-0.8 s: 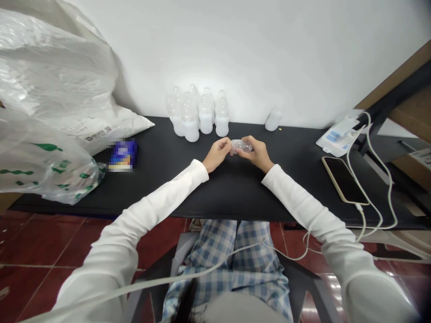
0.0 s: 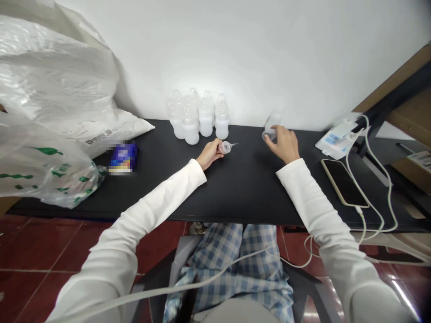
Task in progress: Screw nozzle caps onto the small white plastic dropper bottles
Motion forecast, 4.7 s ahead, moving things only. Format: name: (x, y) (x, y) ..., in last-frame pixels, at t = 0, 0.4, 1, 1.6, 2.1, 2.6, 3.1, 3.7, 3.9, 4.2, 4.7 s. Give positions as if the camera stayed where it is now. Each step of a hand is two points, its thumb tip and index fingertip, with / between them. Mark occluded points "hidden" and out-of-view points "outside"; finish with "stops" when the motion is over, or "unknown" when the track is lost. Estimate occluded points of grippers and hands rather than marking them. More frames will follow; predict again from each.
white screw ring: (224, 147) (227, 144) (235, 147) (227, 148) (231, 147) (235, 149) (234, 145) stops
clear dome cap: (269, 135) (283, 142) stops
clear pointed nozzle: (231, 145) (234, 142) (240, 147) (239, 148) (262, 142) (258, 146) stops
white plastic dropper bottle: (222, 127) (222, 127) (222, 127) (222, 127) (222, 127) (222, 127) (222, 127) (223, 128) (235, 136) (237, 137) (239, 138)
white screw ring: (222, 112) (222, 112) (222, 112) (222, 112) (222, 112) (222, 112) (222, 112) (226, 117) (246, 142) (251, 142) (255, 143)
clear dome cap: (222, 103) (222, 103) (222, 103) (222, 103) (222, 103) (222, 103) (222, 103) (228, 109) (253, 146) (259, 145) (262, 143)
left hand: (225, 139)/(222, 147) (228, 140)/(224, 146) (237, 149)/(229, 142) (229, 135)/(231, 148) (233, 149)/(225, 142) (232, 155)/(234, 149) (226, 149)/(224, 134) (227, 136)/(219, 127) (233, 139)/(230, 126) (235, 139)/(236, 129) (239, 145)/(237, 132)
right hand: (266, 137)/(269, 130) (276, 136)/(287, 134) (238, 151)/(240, 146) (243, 152)/(238, 150) (263, 143)/(262, 139) (276, 138)/(277, 133) (261, 144)/(255, 142) (253, 140)/(250, 131) (260, 138)/(257, 127) (265, 138)/(257, 134) (262, 136)/(255, 138)

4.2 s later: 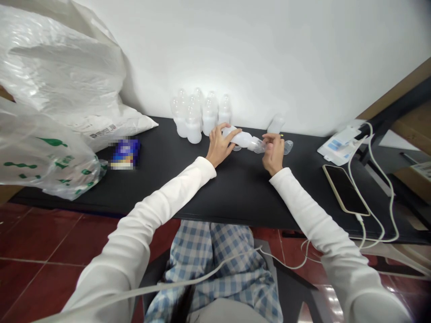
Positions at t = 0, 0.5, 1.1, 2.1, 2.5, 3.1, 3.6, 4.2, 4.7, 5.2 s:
white plastic dropper bottle: (239, 138) (241, 140) (234, 141) (230, 134) (230, 125) (248, 133) (271, 128) (263, 127) stops
white screw ring: (253, 144) (258, 145) (252, 142) (254, 138) (257, 146) (256, 148) (255, 150) (241, 146) (237, 138) (245, 140)
clear dome cap: (261, 147) (264, 146) (259, 144) (263, 140) (250, 147) (247, 153) (250, 153) (244, 148) (234, 142) (237, 143)
left hand: (237, 140)/(239, 131) (241, 146)/(239, 133) (225, 126)/(228, 136) (215, 119)/(220, 132) (216, 120)/(220, 127) (240, 145)/(236, 132) (248, 158)/(258, 147) (247, 151)/(245, 138) (242, 144)/(237, 129) (245, 148)/(243, 132)
right hand: (268, 141)/(260, 136) (265, 138)/(257, 140) (257, 144)/(248, 141) (262, 142)/(256, 139) (252, 152)/(252, 140) (248, 150)/(240, 137) (271, 134)/(267, 125) (266, 138)/(258, 130) (264, 141)/(259, 132) (247, 142)/(247, 134)

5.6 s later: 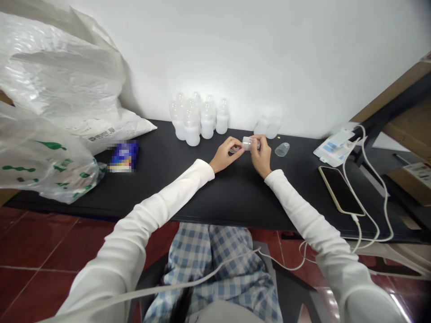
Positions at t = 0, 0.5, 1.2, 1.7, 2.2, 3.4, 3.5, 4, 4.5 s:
white screw ring: (246, 143) (244, 147) (240, 146) (236, 142) (226, 142) (236, 146) (236, 147) (232, 151) (224, 146)
clear dome cap: (255, 144) (253, 147) (250, 146) (246, 145) (268, 134) (279, 147) stops
clear pointed nozzle: hidden hidden hidden (241, 143) (228, 142) (241, 148) (240, 149) (236, 154) (251, 148)
left hand: (244, 151)/(243, 146) (242, 151)/(239, 151) (240, 147)/(236, 149) (237, 143)/(232, 145) (223, 134)/(220, 144) (236, 141)/(239, 140) (237, 142)/(240, 141) (236, 140)/(233, 150) (222, 138)/(217, 140)
right hand: (254, 138)/(249, 140) (250, 140)/(252, 147) (242, 145)/(245, 144) (242, 149)/(237, 143) (266, 139)/(263, 130) (237, 152)/(239, 146) (238, 153)/(240, 147) (238, 155)/(233, 156) (252, 152)/(248, 149)

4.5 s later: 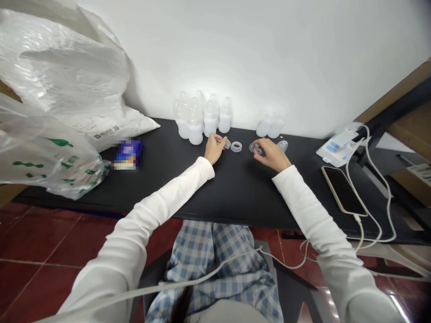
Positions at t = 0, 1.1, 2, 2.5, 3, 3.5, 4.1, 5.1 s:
white plastic dropper bottle: (195, 132) (196, 130) (235, 146) (231, 148) (226, 145) (227, 143) (222, 123) (255, 123)
white screw ring: (195, 118) (195, 116) (253, 144) (250, 149) (242, 147) (243, 144) (268, 132) (265, 139)
clear dome cap: (194, 106) (195, 105) (261, 145) (258, 150) (251, 149) (253, 145) (274, 136) (273, 141)
left hand: (225, 137)/(220, 139) (205, 132)/(190, 122) (236, 154)/(229, 142) (233, 146)/(228, 142) (220, 129)/(219, 141) (220, 133)/(221, 139) (229, 127)/(223, 122) (255, 136)/(254, 135)
right hand: (255, 152)/(251, 148) (255, 144)/(251, 143) (264, 141)/(258, 134) (259, 143)/(252, 151) (253, 150)/(247, 142) (245, 151)/(242, 142) (264, 137)/(272, 126) (271, 137)/(270, 135)

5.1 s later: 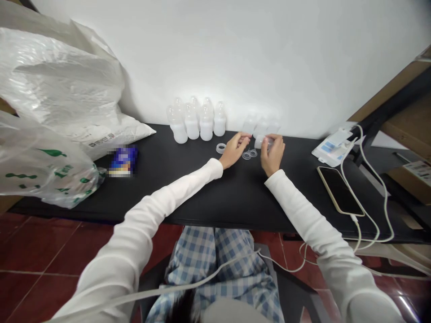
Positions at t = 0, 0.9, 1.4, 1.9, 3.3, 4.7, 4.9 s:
white screw ring: (259, 142) (242, 153) (236, 149) (219, 148) (232, 152) (229, 157) (228, 158)
clear dome cap: (267, 144) (252, 152) (245, 150) (260, 140) (273, 143) stops
clear pointed nozzle: hidden hidden hidden (221, 147) (238, 153) (252, 153) (253, 155)
left hand: (250, 138)/(249, 138) (243, 155)/(236, 157) (237, 152)/(229, 154) (217, 140)/(214, 149) (232, 152)/(228, 149) (234, 162)/(232, 154) (230, 161)/(228, 157)
right hand: (265, 139)/(265, 137) (245, 144)/(252, 152) (236, 155)/(241, 148) (256, 145)/(255, 137) (234, 158)/(235, 148) (252, 157)/(251, 153) (254, 159)/(252, 156)

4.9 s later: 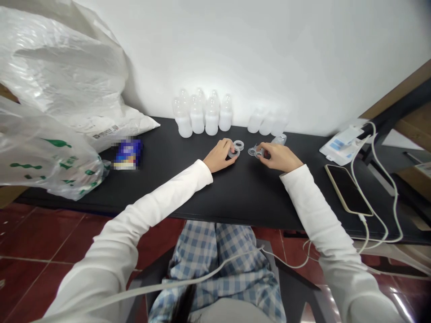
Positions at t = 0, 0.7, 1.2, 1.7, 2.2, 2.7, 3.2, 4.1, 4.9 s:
white screw ring: (238, 144) (229, 143) stops
white screw ring: (224, 142) (215, 140) stops
white screw ring: (234, 153) (228, 153) stops
white plastic dropper bottle: (184, 125) (184, 125) (184, 123) (221, 131) (234, 148) (223, 145) (220, 119) (244, 119) (244, 119)
nozzle top with ring and clear cap: (179, 107) (179, 107) (179, 107) (241, 119) (256, 147) (246, 149) (289, 132) (291, 136) (259, 148)
left hand: (236, 157)/(233, 153) (233, 153)/(234, 148) (193, 134)/(170, 121) (220, 142)/(212, 127) (229, 157)/(230, 140) (211, 130)/(216, 140) (214, 129)/(211, 127) (243, 131)/(238, 123) (249, 152)/(248, 152)
right hand: (260, 156)/(258, 152) (257, 147)/(262, 152) (252, 146)/(257, 156) (260, 145)/(256, 138) (263, 140)/(259, 146) (246, 154)/(248, 152) (277, 135)/(286, 127) (283, 136)/(290, 128) (256, 143)/(264, 146)

